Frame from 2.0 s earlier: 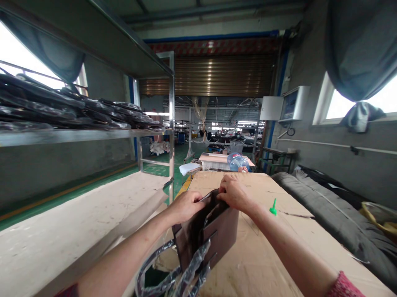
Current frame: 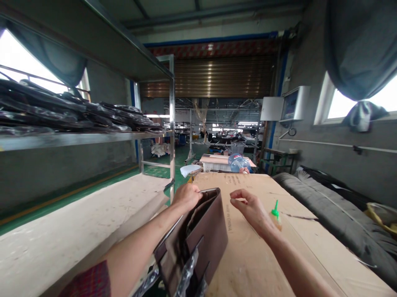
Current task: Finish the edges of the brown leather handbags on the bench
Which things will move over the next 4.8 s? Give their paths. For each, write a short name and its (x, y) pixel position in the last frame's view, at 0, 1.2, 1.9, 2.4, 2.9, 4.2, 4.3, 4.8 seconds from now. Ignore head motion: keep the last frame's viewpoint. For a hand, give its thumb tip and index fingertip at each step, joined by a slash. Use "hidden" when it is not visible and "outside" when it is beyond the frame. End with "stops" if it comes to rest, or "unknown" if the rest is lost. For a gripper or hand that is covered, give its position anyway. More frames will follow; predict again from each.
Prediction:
brown leather handbag: (197, 243) (209, 231) (216, 231) (209, 240) (207, 243) stops
left hand: (200, 196)/(199, 200) (186, 200)/(185, 203) (212, 215)/(221, 208) (210, 206)/(209, 205) (208, 200)/(207, 202) (207, 196)/(206, 199) (207, 196)/(205, 198) (201, 194)/(200, 197)
right hand: (231, 199)/(231, 198) (253, 241)/(240, 225) (247, 236)/(239, 230) (237, 220)/(239, 219) (231, 210)/(233, 207) (220, 197)/(224, 205) (217, 197)/(223, 204) (216, 195)/(220, 201)

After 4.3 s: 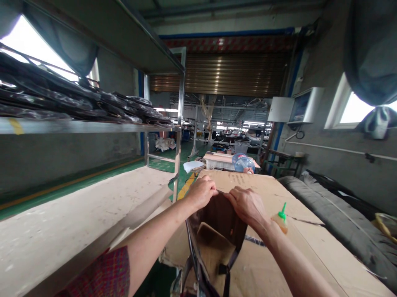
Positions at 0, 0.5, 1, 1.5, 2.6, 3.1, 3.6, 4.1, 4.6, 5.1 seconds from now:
brown leather handbag: (216, 238) (213, 238) (217, 237) (218, 238) (219, 233) (220, 229) (228, 230) (227, 235) stops
left hand: (216, 193)/(214, 195) (209, 190)/(209, 193) (211, 189)/(211, 191) (205, 187)/(208, 190) (207, 191)/(208, 194) (209, 195)/(210, 189) (202, 201)/(205, 194) (208, 198)/(207, 195) stops
right hand: (226, 194)/(232, 201) (225, 192)/(228, 198) (220, 192)/(223, 196) (223, 192)/(225, 198) (217, 193)/(217, 195) (218, 195)/(217, 195) (225, 194)/(226, 195) (226, 194)/(227, 197) (221, 194)/(220, 192) (220, 193)/(221, 191)

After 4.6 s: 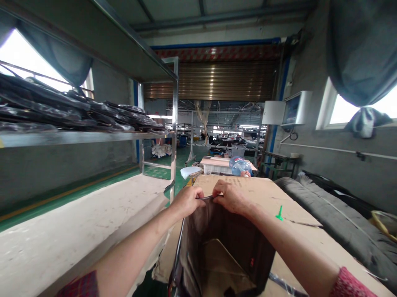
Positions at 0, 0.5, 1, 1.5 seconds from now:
brown leather handbag: (223, 246) (222, 247) (223, 250) (222, 254)

